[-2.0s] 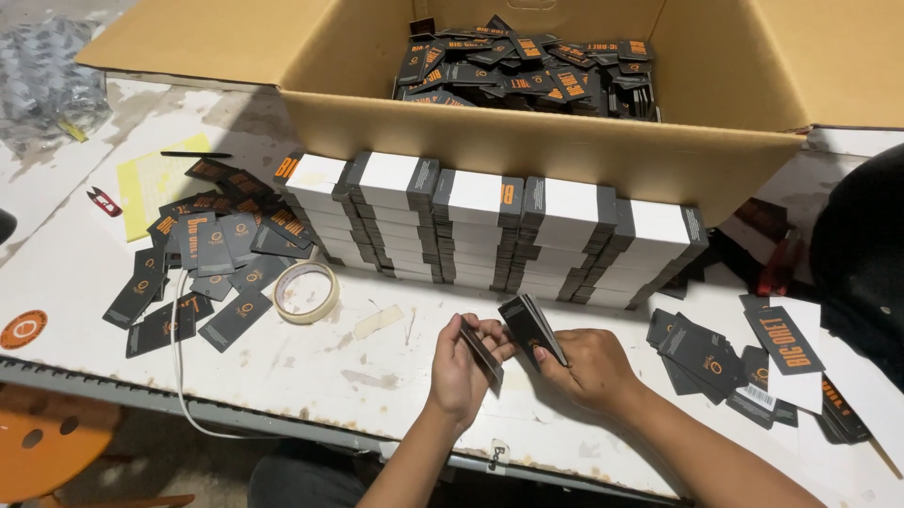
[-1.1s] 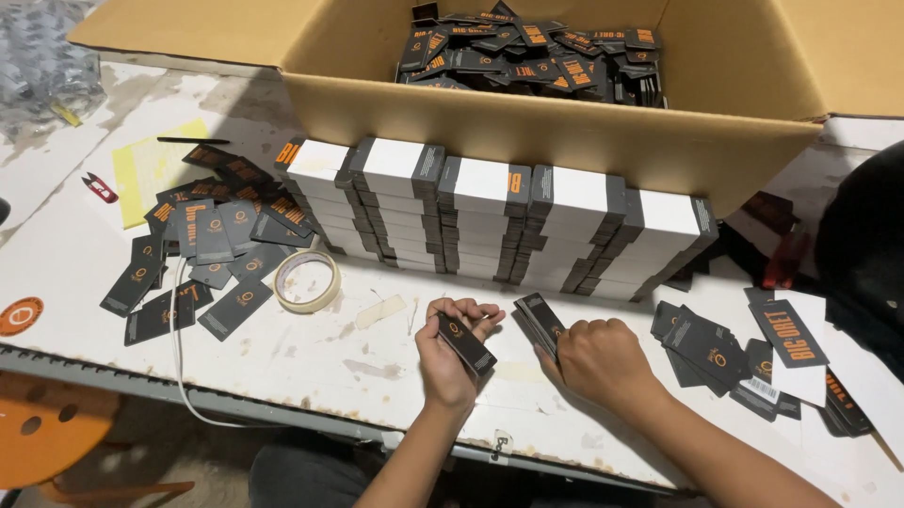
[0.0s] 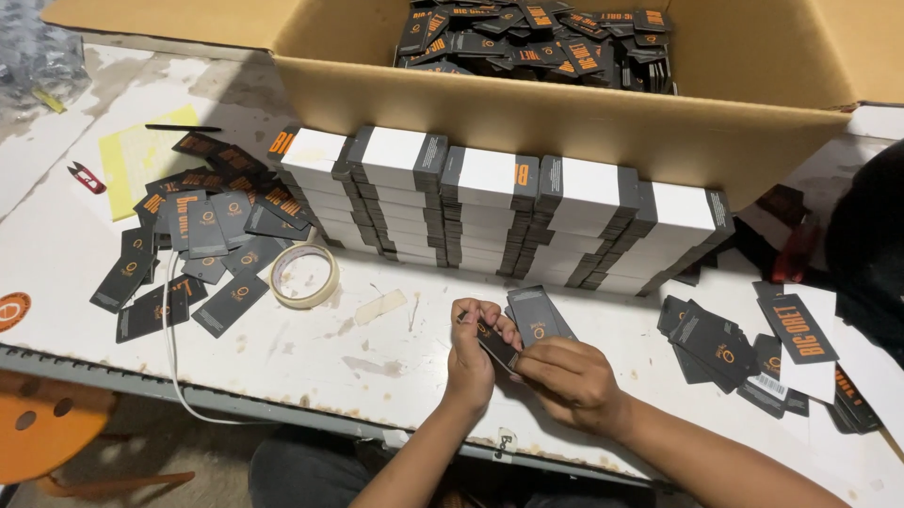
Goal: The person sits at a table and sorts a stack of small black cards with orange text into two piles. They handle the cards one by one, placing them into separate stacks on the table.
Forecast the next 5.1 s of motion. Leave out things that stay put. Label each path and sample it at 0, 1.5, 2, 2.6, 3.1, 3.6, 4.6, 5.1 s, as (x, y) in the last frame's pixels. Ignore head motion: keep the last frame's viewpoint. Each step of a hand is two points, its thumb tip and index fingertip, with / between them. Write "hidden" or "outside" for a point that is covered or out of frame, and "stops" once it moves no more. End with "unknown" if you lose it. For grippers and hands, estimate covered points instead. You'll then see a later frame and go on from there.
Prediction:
stack of black cards: (496, 346) (480, 331) (492, 352) (521, 368) (528, 372) (523, 372) (493, 340) (499, 346)
left hand: (471, 311)/(481, 321) (457, 312)/(468, 305) (473, 306)/(510, 302) (536, 379)/(527, 296) (547, 377)/(526, 298) (543, 402)/(544, 356) (519, 352)/(503, 320) (522, 354)/(512, 329)
right hand: (514, 377)/(514, 368) (522, 352)/(551, 327) (536, 363)/(536, 319) (524, 357)/(519, 323) (530, 430)/(531, 323) (524, 434)/(538, 387) (549, 340)/(542, 320) (542, 348)/(533, 329)

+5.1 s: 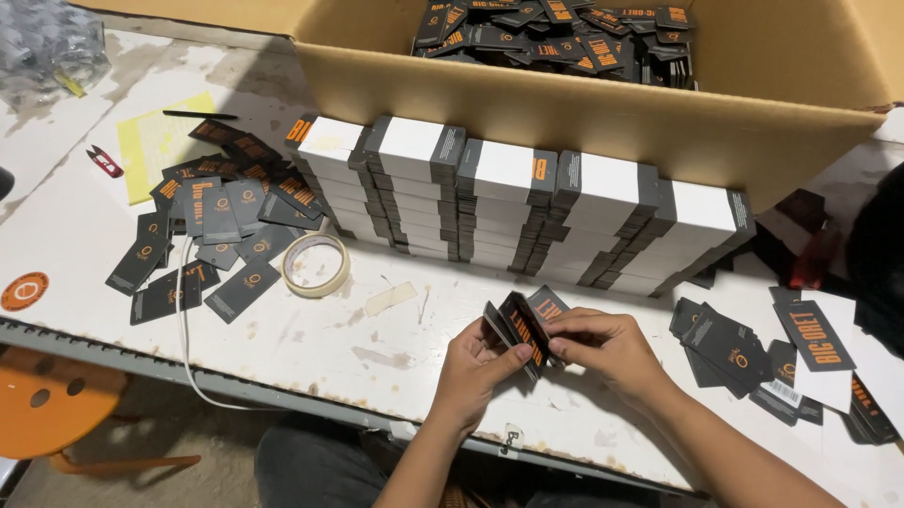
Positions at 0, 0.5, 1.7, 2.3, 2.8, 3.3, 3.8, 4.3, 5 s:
stack of black cards: (508, 343) (510, 348) (507, 347) (524, 364) (527, 380) (524, 370) (529, 373) (514, 356) (520, 357)
black card with orange text: hidden hidden (546, 361) (584, 355) (551, 380) (532, 373) hidden hidden hidden
black card with orange text: hidden hidden (639, 401) (629, 371) (591, 395) (577, 395) (570, 393) (578, 336) (524, 339)
left hand: (531, 352)/(522, 326) (530, 358)/(516, 323) (514, 359)/(536, 338) (553, 386)/(540, 337) (539, 391)/(550, 366) (532, 373)/(543, 345) (542, 386)/(544, 355) (534, 369)/(533, 333) (537, 372)/(535, 333)
right hand: (551, 347)/(543, 327) (567, 342)/(555, 302) (597, 382)/(580, 340) (586, 348)/(595, 338) (548, 377)/(555, 363) (537, 433)/(542, 372) (535, 421)/(538, 367) (589, 322)/(577, 295) (535, 359)/(538, 328)

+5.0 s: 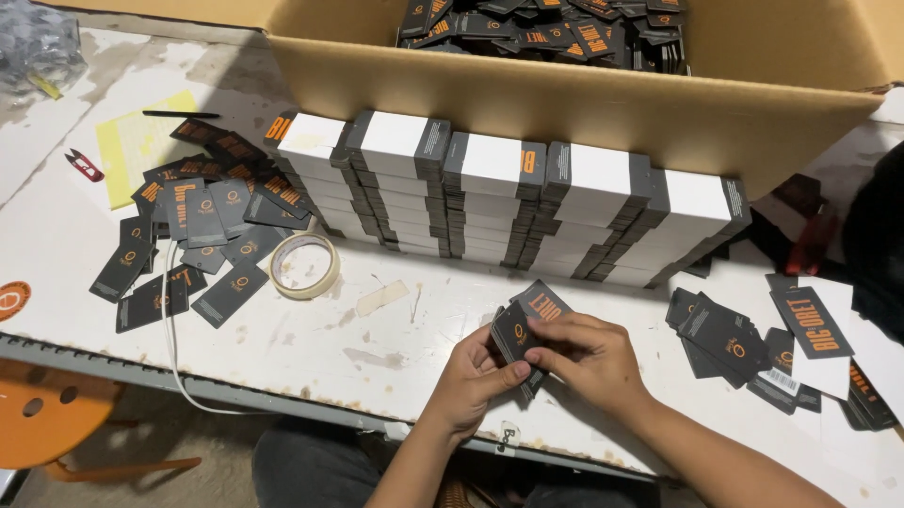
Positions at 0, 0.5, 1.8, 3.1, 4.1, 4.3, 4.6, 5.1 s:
stack of black cards: (514, 354) (526, 372) (502, 349) (481, 336) (524, 375) (532, 373) (526, 373) (520, 363)
black card with orange text: hidden hidden (528, 342) (520, 348) (537, 371) hidden hidden hidden
left hand: (531, 369)/(528, 329) (535, 381)/(544, 353) (524, 361)/(517, 327) (494, 334)/(499, 314) (540, 383)/(556, 365) (544, 384)/(558, 356) (540, 383)/(554, 354) (539, 384)/(537, 341)
right hand: (529, 356)/(531, 324) (531, 425)/(540, 378) (546, 344)/(537, 322) (543, 380)/(540, 373) (549, 345)/(531, 324) (543, 361)/(537, 306) (539, 434)/(526, 331) (560, 435)/(525, 317)

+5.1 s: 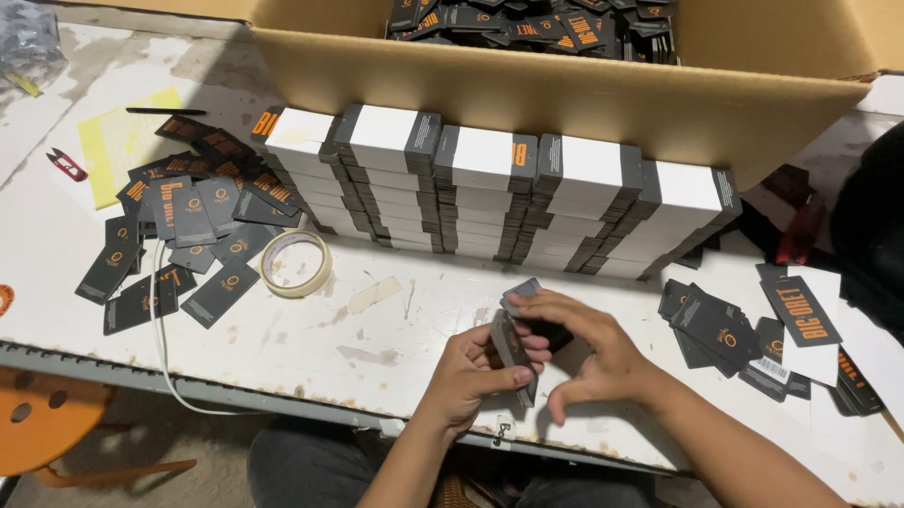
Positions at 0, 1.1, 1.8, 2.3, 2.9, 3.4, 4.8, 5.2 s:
stack of black cards: (514, 357) (507, 347) (521, 368) (516, 376) (520, 358) (512, 367) (498, 349) (503, 360)
left hand: (534, 378)/(532, 335) (527, 368)/(520, 329) (536, 384)/(536, 350) (523, 353)/(527, 338) (540, 392)/(540, 358) (532, 384)/(536, 351) (521, 360)/(514, 332) (516, 372)/(519, 330)
right hand: (554, 428)/(520, 310) (526, 350)/(521, 330) (523, 419)/(540, 367) (528, 428)/(533, 369) (515, 423)/(533, 362) (567, 448)/(525, 365) (536, 341)/(527, 313) (513, 420)/(507, 349)

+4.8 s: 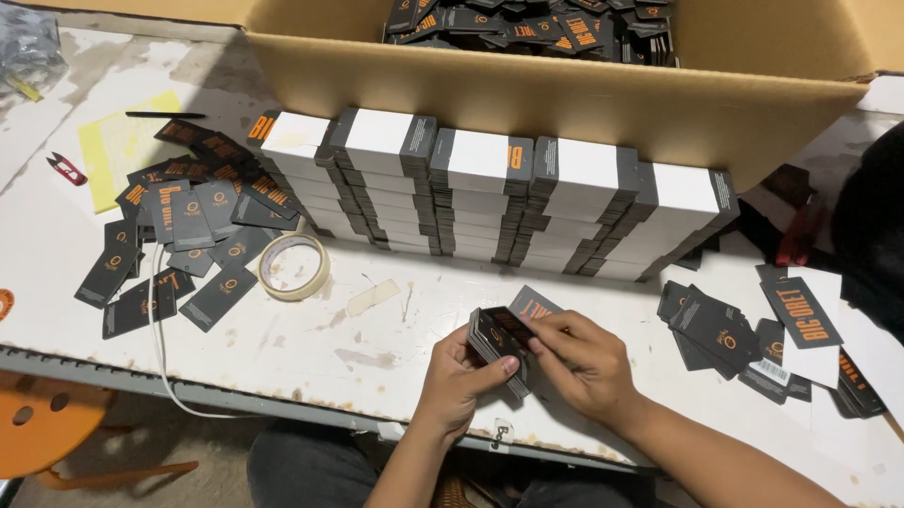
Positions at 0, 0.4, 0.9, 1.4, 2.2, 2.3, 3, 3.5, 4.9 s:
stack of black cards: (496, 353) (501, 364) (517, 386) (489, 350) (508, 374) (513, 379) (514, 376) (517, 378) (507, 367)
small bunch of black cards: (535, 306) (535, 306) (535, 306) (543, 315) (541, 343) (530, 350) hidden hidden hidden
left hand: (519, 363)/(512, 335) (514, 376)/(517, 333) (531, 402)/(533, 366) (508, 359)/(498, 322) (523, 385)/(525, 346) (530, 391)/(528, 359) (527, 386)/(525, 358) (534, 388)/(535, 358) (524, 386)/(526, 345)
right hand: (534, 344)/(524, 316) (511, 424)/(504, 353) (525, 436)/(522, 363) (552, 333)/(560, 297) (548, 345)/(527, 315) (536, 357)/(522, 305) (542, 446)/(504, 313) (519, 445)/(504, 327) (651, 372)/(661, 361)

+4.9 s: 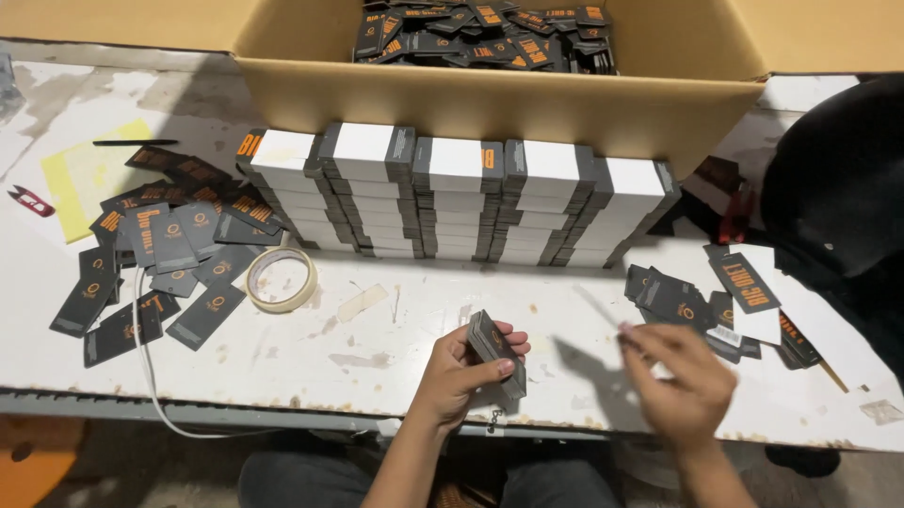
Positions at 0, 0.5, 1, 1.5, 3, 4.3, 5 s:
stack of black cards: (496, 353) (487, 354) (505, 367) (506, 374) (503, 377) (500, 367) (508, 381)
black card with orange text: (614, 322) (505, 353) hidden hidden hidden hidden hidden
black card with orange text: hidden hidden hidden hidden (668, 304) (669, 299) (524, 371)
left hand: (513, 368)/(511, 332) (507, 369)/(510, 329) (522, 382)/(525, 350) (523, 382)/(525, 353) (517, 392)/(524, 371) (517, 390)/(526, 357) (519, 393)/(526, 370)
right hand: (624, 342)/(631, 331) (502, 392)/(513, 362) (512, 417)/(521, 379) (524, 429)/(521, 376) (522, 359)/(514, 320) (666, 317)/(681, 293) (539, 357)/(496, 342)

